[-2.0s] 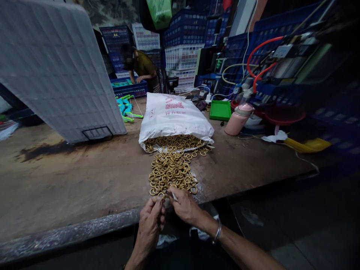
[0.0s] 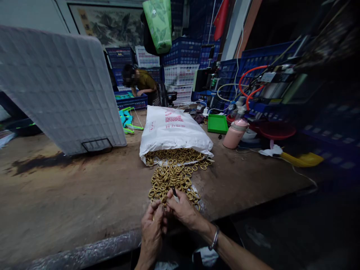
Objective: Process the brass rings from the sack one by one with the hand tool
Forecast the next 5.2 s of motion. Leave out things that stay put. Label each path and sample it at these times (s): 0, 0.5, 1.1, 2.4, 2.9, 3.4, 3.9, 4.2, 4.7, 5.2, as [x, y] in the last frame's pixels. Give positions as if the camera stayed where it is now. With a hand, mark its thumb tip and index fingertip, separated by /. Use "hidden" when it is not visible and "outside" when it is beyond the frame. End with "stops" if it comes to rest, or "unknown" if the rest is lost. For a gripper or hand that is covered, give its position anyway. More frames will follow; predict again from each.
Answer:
small knife with dark blade and white-wrapped handle: [175, 197] [174, 200] [169, 209] [171, 190] [171, 193] [174, 201] [172, 200] [172, 202] [169, 209] [176, 198]
handful of brass rings: hidden hidden hidden [160, 234] [157, 224] hidden hidden hidden hidden hidden
brass ring: hidden hidden hidden hidden hidden [164, 208] [163, 209] [164, 208] [162, 208] [170, 228]
left hand: [163, 205]/[162, 203] [167, 205]/[168, 208] [165, 206]/[166, 208] [162, 216]/[164, 217] [162, 208]/[162, 209] [162, 207]/[163, 210] [162, 208]/[163, 215] [163, 208]/[164, 216] [163, 208]/[163, 213] [169, 229]/[168, 241]
right hand: [167, 199]/[168, 200] [166, 201]/[168, 204] [176, 212]/[170, 211] [177, 194]/[173, 190] [179, 199]/[172, 192] [167, 201]/[167, 205] [165, 202]/[167, 209] [164, 201]/[168, 211] [175, 213]/[169, 211] [183, 204]/[177, 200]

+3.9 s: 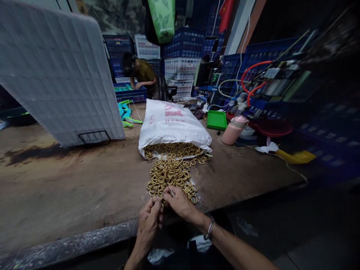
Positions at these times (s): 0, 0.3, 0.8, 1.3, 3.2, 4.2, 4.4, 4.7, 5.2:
small knife with dark blade and white-wrapped handle: [171, 192] [170, 194] [167, 200] [174, 190] [181, 200] [188, 206] [188, 206] [185, 212] [182, 209]
brass ring: [162, 200] [162, 199] [161, 199] [169, 218] hidden hidden hidden hidden hidden
brass ring: hidden hidden hidden hidden hidden [177, 211] [179, 212] [178, 212] [183, 224]
left hand: [161, 199]/[162, 206] [162, 199]/[162, 206] [162, 199]/[162, 204] [168, 218]/[166, 229] [181, 215]/[177, 209] [181, 216]/[181, 216] [179, 213]/[180, 222] [179, 213]/[177, 218] [183, 226]/[183, 235]
right hand: [163, 193]/[166, 200] [163, 193]/[167, 201] [174, 204]/[167, 202] [181, 196]/[175, 192] [189, 205]/[183, 196] [181, 208]/[184, 215] [180, 206]/[183, 216] [184, 213]/[181, 214] [188, 217]/[181, 210]

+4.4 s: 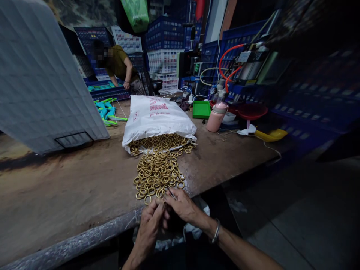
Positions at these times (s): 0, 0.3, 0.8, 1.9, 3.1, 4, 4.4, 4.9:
small knife with dark blade and white-wrapped handle: [172, 194] [171, 200] [169, 199] [167, 192] [161, 206] [146, 202] [150, 199] [157, 198]
brass ring: [164, 201] [163, 202] [166, 211] hidden hidden hidden hidden hidden
brass ring: hidden hidden hidden [158, 199] [156, 202] [128, 243] hidden hidden
left hand: [164, 202]/[166, 210] [163, 202]/[163, 207] [166, 213]/[168, 221] [155, 203]/[155, 199] [158, 203]/[157, 207] [131, 222]/[135, 217] [135, 211]/[135, 209] [145, 206]/[147, 212]
right hand: [165, 195]/[168, 204] [170, 201]/[168, 203] [175, 204]/[169, 199] [163, 193]/[162, 192] [168, 210]/[160, 205] [151, 207]/[150, 196] [155, 205]/[150, 199] [149, 200]/[151, 208]

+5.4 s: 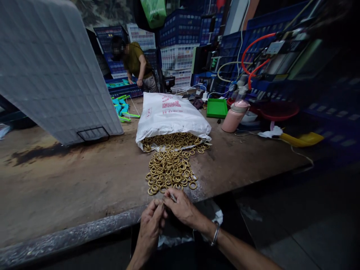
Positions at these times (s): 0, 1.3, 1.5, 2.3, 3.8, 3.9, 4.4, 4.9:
small knife with dark blade and white-wrapped handle: [172, 197] [163, 199] [159, 194] [169, 190] [176, 196] [176, 195] [169, 205] [160, 203]
brass ring: [163, 202] [157, 218] hidden hidden hidden hidden hidden hidden
brass ring: hidden hidden hidden [160, 200] [167, 202] [167, 201] [162, 203] [160, 220]
left hand: [162, 203]/[164, 210] [158, 219]/[161, 227] [153, 216]/[156, 221] [159, 203]/[156, 195] [166, 203]/[169, 210] [165, 203]/[168, 209] [164, 204]/[165, 211] [158, 221]/[158, 229]
right hand: [165, 198]/[168, 203] [173, 206]/[166, 196] [167, 197]/[163, 188] [163, 199]/[165, 199] [169, 196]/[171, 201] [170, 194]/[171, 201] [177, 209]/[169, 205] [170, 208]/[163, 200]

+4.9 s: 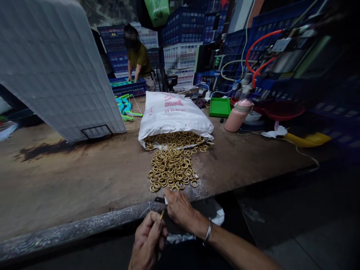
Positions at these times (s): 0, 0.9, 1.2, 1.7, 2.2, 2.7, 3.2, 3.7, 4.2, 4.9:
small knife with dark blade and white-wrapped handle: [162, 200] [155, 189] [167, 189] [172, 186] [170, 186] [164, 198] [155, 191] [153, 189] [165, 188] [171, 183]
handful of brass rings: hidden [144, 219] [146, 218] [151, 217] [155, 215] [150, 219] [145, 223] [141, 216] [147, 214] [155, 211]
brass ring: hidden hidden [156, 191] [161, 194] [161, 194] [158, 197] [147, 207] hidden hidden hidden
left hand: [160, 216]/[160, 224] [146, 205]/[147, 205] [153, 195]/[153, 190] [159, 193]/[160, 197] [160, 195]/[163, 201] [160, 197]/[159, 203] [146, 206]/[151, 210] [141, 202]/[143, 202] [155, 195]/[156, 193] [158, 194]/[160, 194]
right hand: [172, 205]/[165, 198] [165, 193]/[159, 186] [161, 189]/[162, 193] [164, 191]/[166, 196] [163, 188]/[165, 196] [170, 203]/[163, 199] [162, 196]/[158, 189] [160, 192]/[157, 188] [158, 192]/[163, 196] [163, 187]/[164, 191]

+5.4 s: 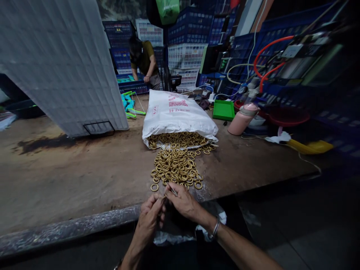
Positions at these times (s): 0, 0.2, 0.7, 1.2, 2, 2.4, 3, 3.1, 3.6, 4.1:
small knife with dark blade and white-wrapped handle: [172, 190] [172, 192] [165, 196] [152, 188] [167, 184] [170, 189] [174, 188] [168, 194] [165, 197] [177, 190]
handful of brass rings: hidden hidden hidden [143, 227] [146, 205] hidden hidden hidden hidden hidden
brass ring: hidden hidden hidden hidden [159, 193] [160, 192] [164, 191] [162, 193] [160, 197] [162, 201]
left hand: [163, 197]/[164, 203] [160, 197]/[162, 201] [160, 204]/[160, 210] [144, 207]/[147, 209] [155, 198]/[155, 191] [161, 196]/[163, 194] [162, 192]/[162, 197] [162, 193]/[161, 197] [163, 199]/[162, 206] [162, 205]/[162, 211]
right hand: [167, 191]/[167, 197] [168, 193]/[167, 198] [173, 202]/[167, 197] [159, 192]/[158, 184] [162, 189]/[161, 190] [163, 190]/[166, 195] [168, 189]/[168, 195] [171, 197]/[167, 197] [173, 199]/[168, 196] [169, 189]/[168, 196]

